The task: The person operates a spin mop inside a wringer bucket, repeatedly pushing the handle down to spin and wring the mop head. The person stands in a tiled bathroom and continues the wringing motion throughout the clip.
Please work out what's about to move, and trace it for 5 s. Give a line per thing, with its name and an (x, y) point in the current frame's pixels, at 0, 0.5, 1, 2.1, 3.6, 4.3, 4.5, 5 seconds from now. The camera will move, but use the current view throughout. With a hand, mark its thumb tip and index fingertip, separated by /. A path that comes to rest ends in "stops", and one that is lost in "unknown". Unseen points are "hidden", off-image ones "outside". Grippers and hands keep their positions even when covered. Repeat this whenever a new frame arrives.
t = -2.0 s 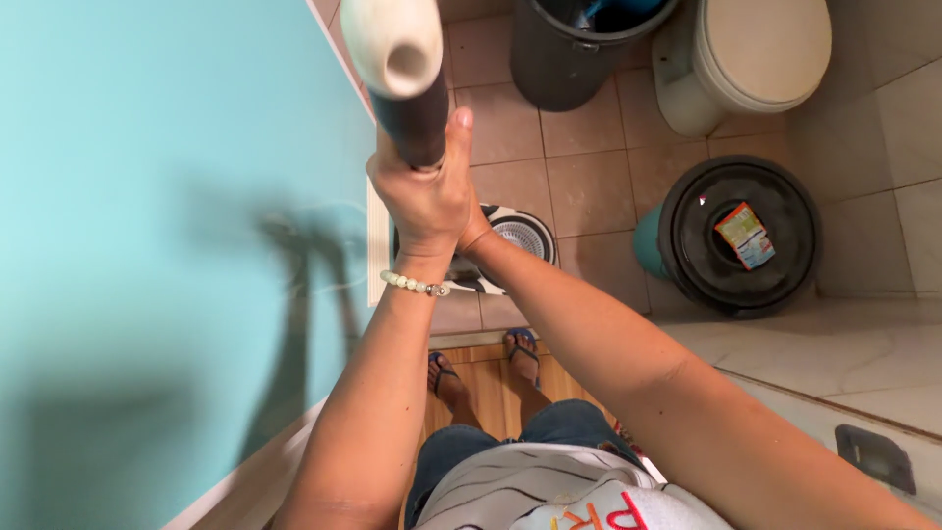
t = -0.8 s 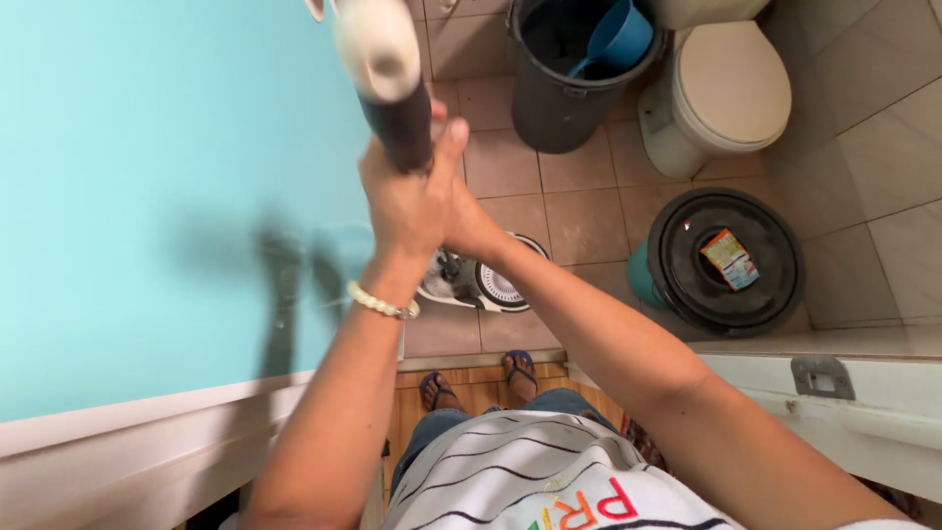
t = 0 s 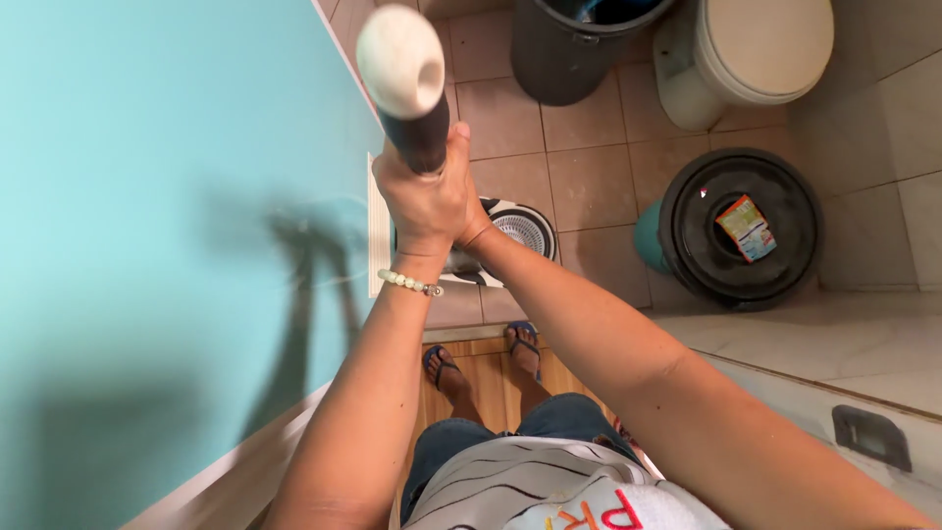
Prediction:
spin mop with black grip and white cap: (415, 130) (434, 248) (437, 209) (386, 126) (367, 58) (434, 183) (454, 230) (401, 216)
left hand: (462, 126)/(448, 133) (460, 218)/(449, 222) (473, 226)/(469, 220) (428, 122)/(418, 129) (435, 83)/(413, 89) (464, 173)/(452, 173) (471, 203)/(457, 207) (451, 224)/(440, 227)
right hand: (416, 169)/(418, 149) (428, 244)/(429, 235) (406, 263)/(418, 211) (392, 162)/(401, 138) (364, 174)/(367, 122) (422, 224)/(422, 195) (435, 248)/(434, 231) (400, 268)/(399, 214)

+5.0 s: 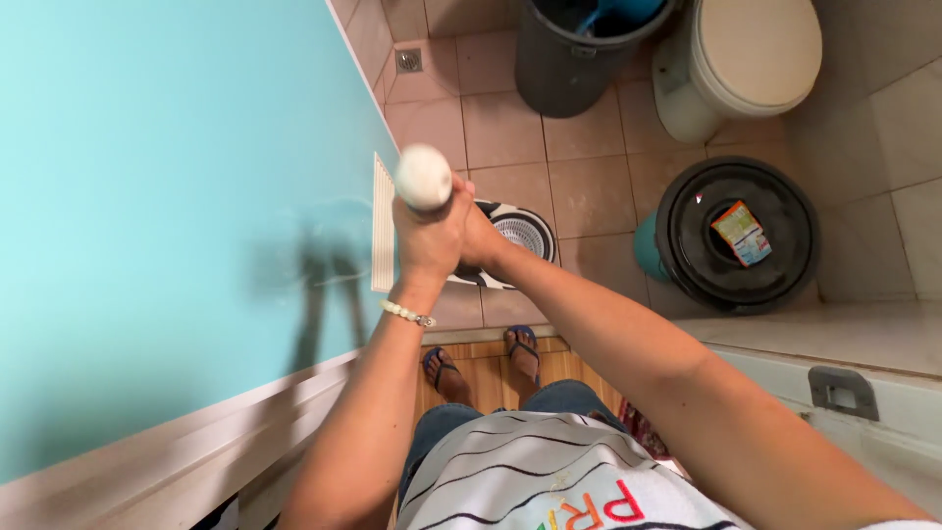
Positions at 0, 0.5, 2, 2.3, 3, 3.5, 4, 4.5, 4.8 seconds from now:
spin mop with black grip and white cap: (424, 185) (374, 61) (419, 234) (344, 69) (418, 91) (460, 250) (462, 253) (386, 90) (382, 91)
left hand: (469, 188)/(460, 190) (461, 78)/(432, 79) (452, 214)/(439, 211) (444, 115)/(414, 89) (471, 102)/(455, 107) (481, 199)/(465, 204) (485, 228)/(479, 222) (504, 101)/(488, 90) (468, 101)/(448, 116)
right hand: (420, 237)/(419, 188) (364, 158)/(369, 94) (411, 259)/(410, 236) (381, 219)/(388, 186) (416, 176)/(425, 143) (457, 216)/(446, 226) (444, 258)/(447, 239) (377, 177)/(389, 131) (416, 142)/(406, 114)

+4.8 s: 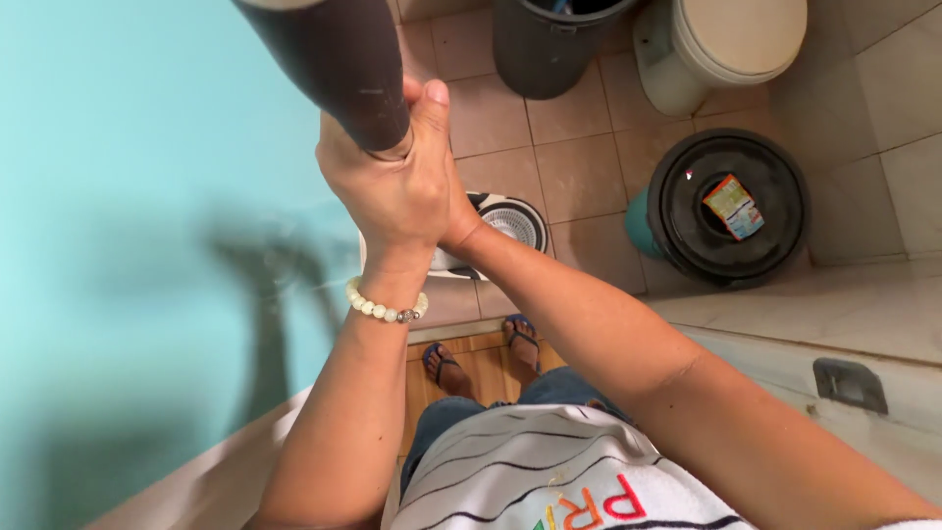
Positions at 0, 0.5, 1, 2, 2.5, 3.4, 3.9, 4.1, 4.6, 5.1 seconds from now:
spin mop with black grip and white cap: (356, 77) (432, 184) (437, 270) (321, 79) (373, 155) (354, 148) (324, 69) (371, 48) (451, 145) (401, 306)
left hand: (442, 84)/(423, 100) (465, 156)/(447, 150) (460, 238)/(451, 239) (412, 84)/(395, 91) (428, 136)/(416, 136) (427, 160)/(419, 150) (417, 78)/(393, 79) (433, 72)/(411, 77) (469, 149)/(444, 132) (440, 264)/(430, 267)
right hand: (396, 128)/(386, 100) (433, 195)/(435, 180) (432, 268)/(436, 253) (367, 173)/(364, 143) (405, 174)/(398, 168) (372, 226)/(372, 168) (341, 185)/(336, 123) (375, 171)/(375, 125) (431, 206)/(428, 187) (411, 285)/(414, 269)

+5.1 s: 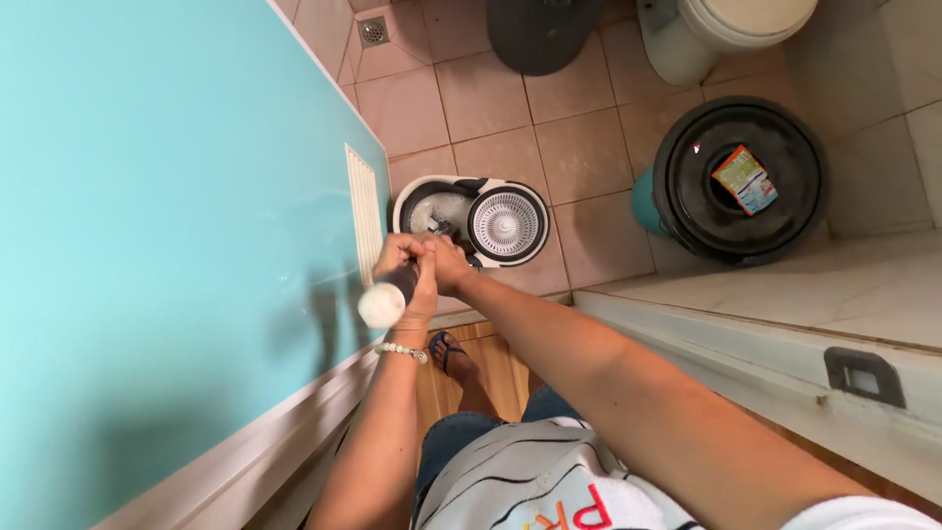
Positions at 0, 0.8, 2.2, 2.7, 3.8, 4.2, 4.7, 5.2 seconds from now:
spin mop with black grip and white cap: (395, 290) (257, 41) (375, 231) (268, 43) (406, 237) (373, 171) (219, 77) (318, 148)
left hand: (430, 245)/(421, 248) (381, 45)/(343, 61) (426, 205)/(413, 200) (357, 54)/(342, 69) (428, 201)/(420, 200) (420, 177)/(412, 168) (329, 90)/(313, 102) (398, 138)/(386, 140)
right hand: (405, 270)/(407, 253) (331, 171)/(332, 134) (390, 258)/(382, 231) (311, 163)/(312, 103) (413, 246)/(418, 220) (378, 227)/(381, 180) (287, 192)/(280, 134) (374, 175)/(373, 166)

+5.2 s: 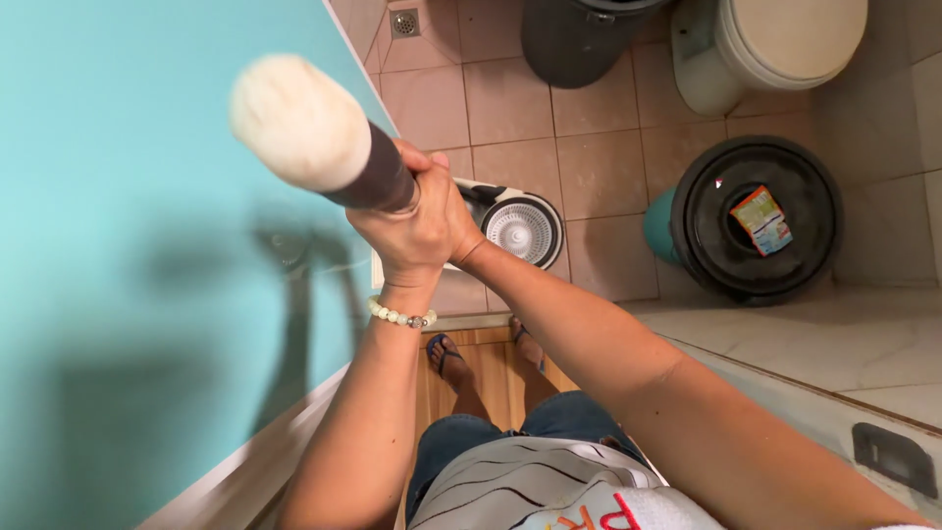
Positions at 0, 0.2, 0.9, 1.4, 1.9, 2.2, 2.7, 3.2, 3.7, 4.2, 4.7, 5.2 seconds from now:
spin mop with black grip and white cap: (350, 159) (369, 220) (429, 301) (203, 130) (347, 103) (367, 159) (406, 286) (348, 247) (284, 102) (349, 142) (398, 270) (377, 217)
left hand: (435, 164)/(423, 166) (432, 187)/(416, 189) (453, 278)/(445, 276) (346, 194)/(335, 189) (432, 147)/(413, 153) (429, 162)/(417, 167) (440, 250)/(429, 250) (423, 255)/(406, 248) (400, 151)/(370, 165) (434, 156)/(419, 168) (441, 231)/(429, 235) (440, 236)/(425, 218)
right hand: (401, 186)/(400, 175) (408, 208)/(407, 212) (417, 291)/(420, 264) (283, 272)/(280, 204) (377, 192)/(384, 147) (400, 183)/(392, 178) (415, 277)/(421, 254) (374, 284)/(367, 254) (336, 216)/(329, 172) (407, 172)/(393, 179) (411, 262)/(417, 249) (383, 275)/(377, 223)

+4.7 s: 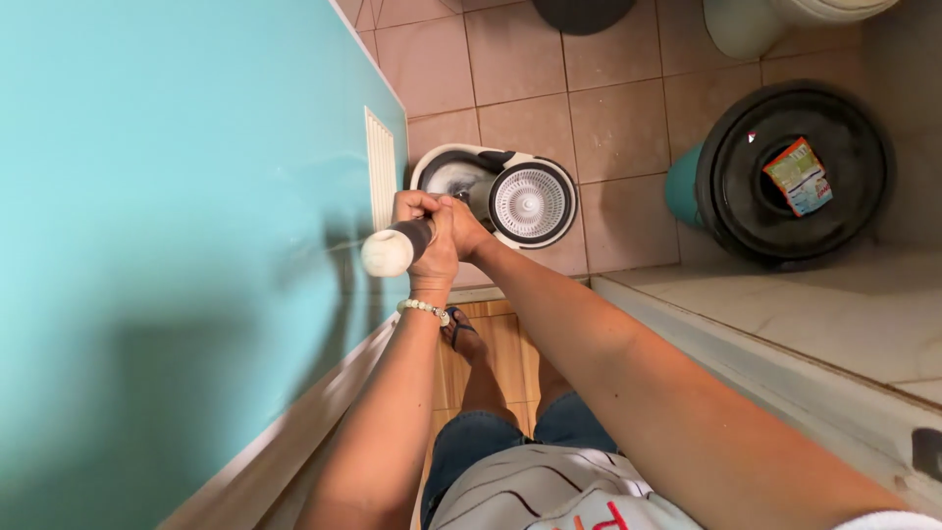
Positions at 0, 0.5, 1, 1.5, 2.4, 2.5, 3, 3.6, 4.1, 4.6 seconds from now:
spin mop with black grip and white cap: (403, 243) (374, 181) (279, 15) (381, 113) (277, 233) (22, 145) (212, 109) (416, 224) (417, 144) outside
left hand: (447, 198)/(434, 203) (446, 200)/(429, 179) (392, 91)/(360, 95) (448, 134)/(438, 141) (399, 254)/(366, 234) (294, 252)/(267, 232) (386, 138)/(362, 153) (446, 193)/(434, 193) (467, 188)/(453, 173) unknown
right hand: (416, 234)/(423, 220) (385, 248)/(376, 189) (329, 155)/(346, 85) (398, 173)/(408, 145) (350, 291)/(350, 249) (285, 292)/(281, 238) (359, 149)/(333, 131) (419, 201)/(410, 195) (399, 230)/(399, 189) (293, 255)/(334, 135)

